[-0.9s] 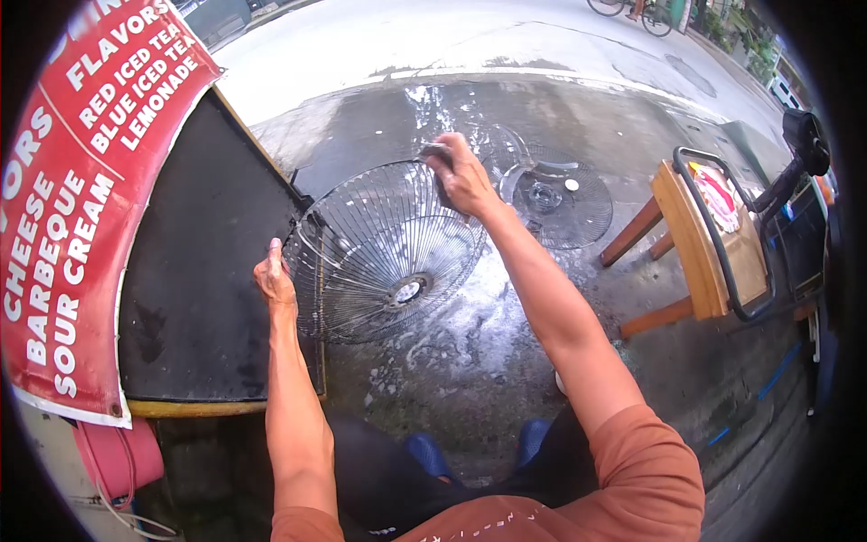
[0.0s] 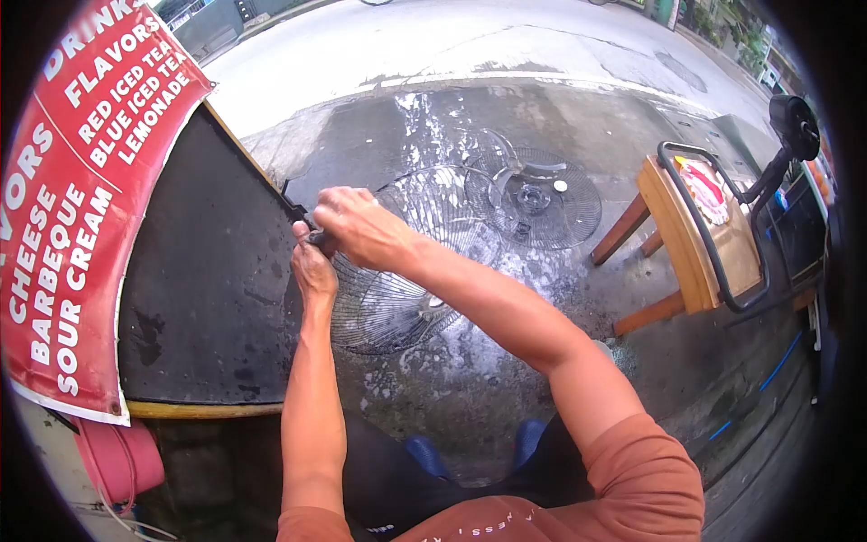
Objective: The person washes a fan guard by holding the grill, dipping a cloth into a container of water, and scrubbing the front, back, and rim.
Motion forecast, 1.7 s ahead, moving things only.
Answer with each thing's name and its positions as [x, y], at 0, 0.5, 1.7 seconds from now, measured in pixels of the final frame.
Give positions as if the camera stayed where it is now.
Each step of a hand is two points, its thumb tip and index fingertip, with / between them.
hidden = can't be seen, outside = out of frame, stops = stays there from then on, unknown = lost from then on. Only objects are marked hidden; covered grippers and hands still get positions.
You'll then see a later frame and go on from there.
round wire fan guard: [401, 264] [395, 262] [404, 243]
small dark scrubbing cloth: [322, 238] [419, 162] [334, 198]
left hand: [292, 224]/[336, 239] [282, 233]/[306, 264] [328, 217]/[335, 246]
right hand: [325, 236]/[325, 224] [415, 164]/[418, 154] [337, 206]/[350, 193]

